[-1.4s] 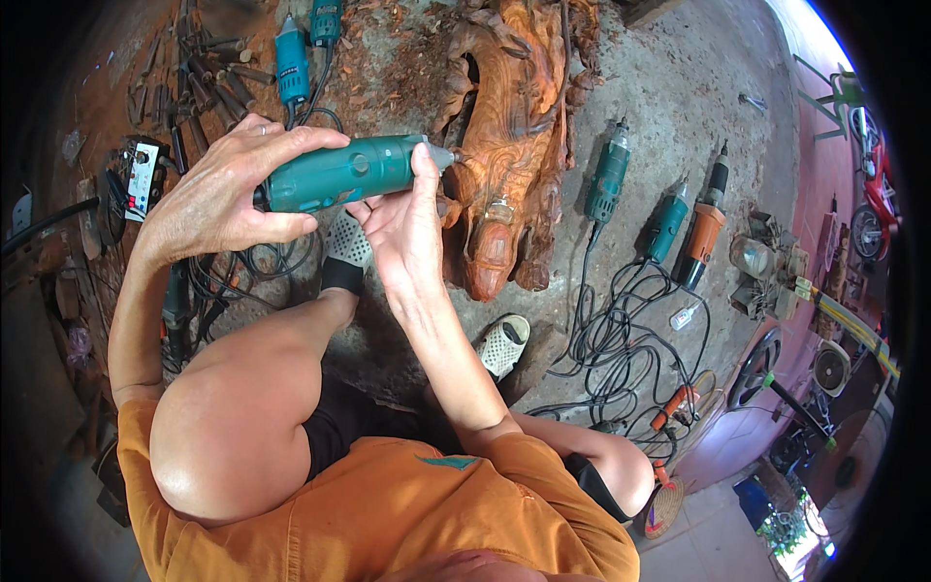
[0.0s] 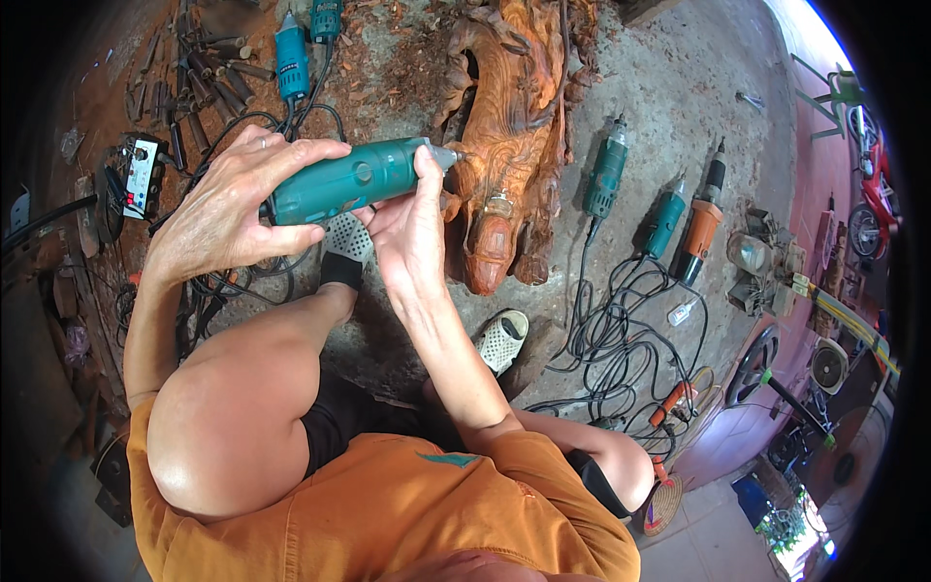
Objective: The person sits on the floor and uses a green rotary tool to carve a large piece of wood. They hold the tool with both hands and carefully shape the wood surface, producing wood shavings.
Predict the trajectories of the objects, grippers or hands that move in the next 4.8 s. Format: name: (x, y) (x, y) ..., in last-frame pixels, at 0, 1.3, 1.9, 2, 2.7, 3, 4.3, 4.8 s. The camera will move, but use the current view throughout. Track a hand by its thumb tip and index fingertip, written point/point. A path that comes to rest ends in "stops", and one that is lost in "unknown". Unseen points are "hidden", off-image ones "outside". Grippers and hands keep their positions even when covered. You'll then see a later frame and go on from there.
green rotary tool: (354, 178) (361, 187) (366, 196) (366, 197) (377, 186) (373, 196) (377, 188) (372, 197)
left hand: (301, 237)/(339, 149) (311, 243)/(342, 162) (318, 253)/(349, 173) (319, 254)/(350, 173) (329, 243)/(359, 161) (326, 252)/(360, 171) (333, 242)/(359, 161) (327, 251)/(354, 171)
right hand: (433, 148)/(393, 151) (435, 156)/(400, 156) (438, 163)/(405, 162) (440, 163)/(406, 162) (446, 151)/(411, 152) (444, 160)/(411, 161) (448, 150)/(417, 150) (443, 160)/(413, 161)

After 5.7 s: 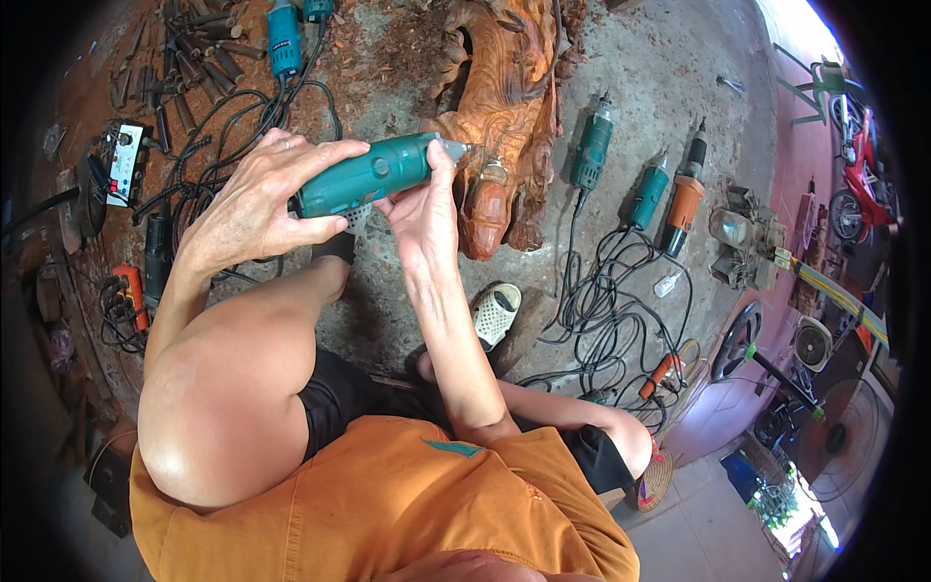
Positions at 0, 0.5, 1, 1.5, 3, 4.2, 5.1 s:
green rotary tool: (371, 173) (371, 181) (374, 189) (376, 195) (378, 163) (378, 159) (383, 153)
left hand: (323, 227)/(357, 147) (320, 231)/(356, 156) (324, 238)/(363, 160) (332, 244)/(365, 168) (334, 219)/(361, 136) (335, 217)/(361, 135) (342, 212)/(369, 129)
right hand: (443, 141)/(411, 142) (443, 151)/(410, 151) (447, 163)/(414, 158) (446, 169)/(414, 166) (451, 127)/(414, 132) (451, 122)/(413, 128) (455, 116)/(420, 120)

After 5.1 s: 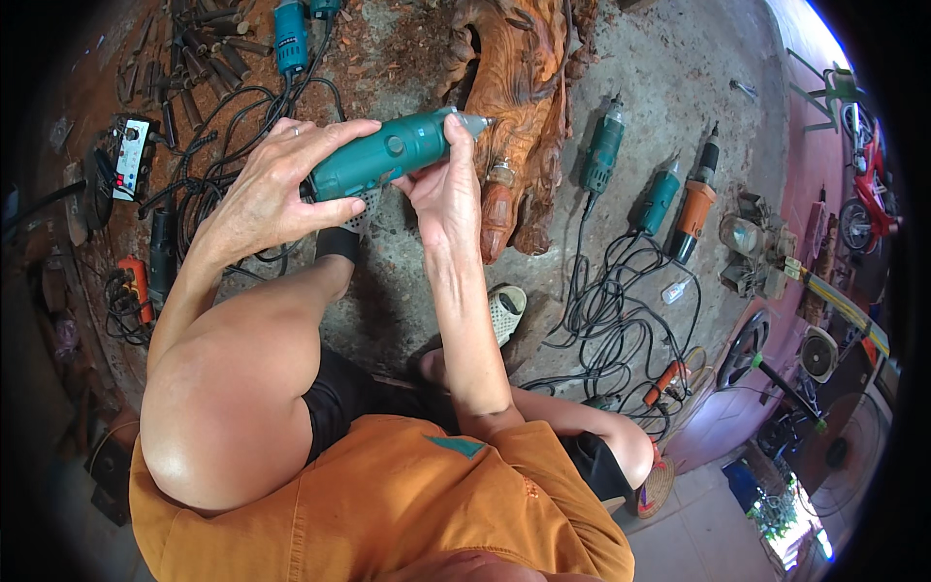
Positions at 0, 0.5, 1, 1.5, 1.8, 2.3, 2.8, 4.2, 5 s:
green rotary tool: (387, 153) (397, 153) (395, 149) (391, 144) (388, 144) (382, 154) (381, 159) (399, 145) (406, 151)
left hand: (344, 213)/(372, 128) (350, 213)/(379, 125) (341, 204)/(371, 121) (349, 201)/(372, 118) (347, 202)/(367, 119) (342, 214)/(363, 129) (339, 219)/(360, 134) (357, 208)/(386, 120) (366, 209)/(392, 123)
right hand: (462, 116)/(426, 119) (471, 118)/(436, 120) (462, 120)/(432, 121) (457, 116)/(425, 116) (452, 115)/(421, 116) (441, 122)/(414, 124) (450, 127)/(414, 132) (473, 111)/(435, 117) (479, 120)/(444, 123)

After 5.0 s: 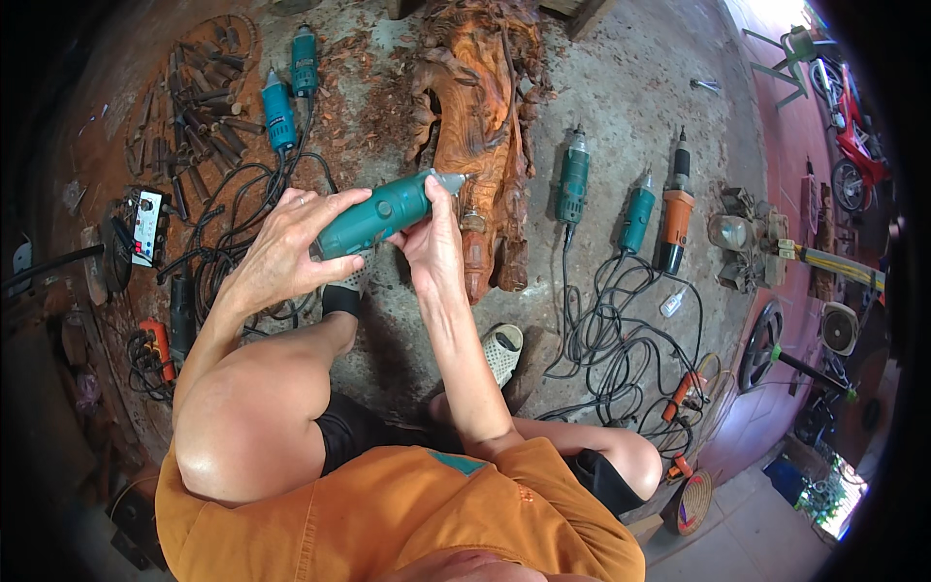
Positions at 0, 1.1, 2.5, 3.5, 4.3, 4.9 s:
green rotary tool: (380, 214) (379, 210) (365, 231) (359, 232) (341, 288) (356, 288)
left hand: (351, 267)/(363, 192) (349, 265)/(363, 191) (337, 286)/(343, 211) (332, 287)/(342, 214) (288, 354)/(327, 267) (304, 342)/(355, 265)
right hand: (438, 177)/(413, 184) (437, 170)/(412, 181) (414, 188)/(389, 199) (414, 193)/(386, 201) (390, 264)/(370, 251) (397, 277)/(390, 252)

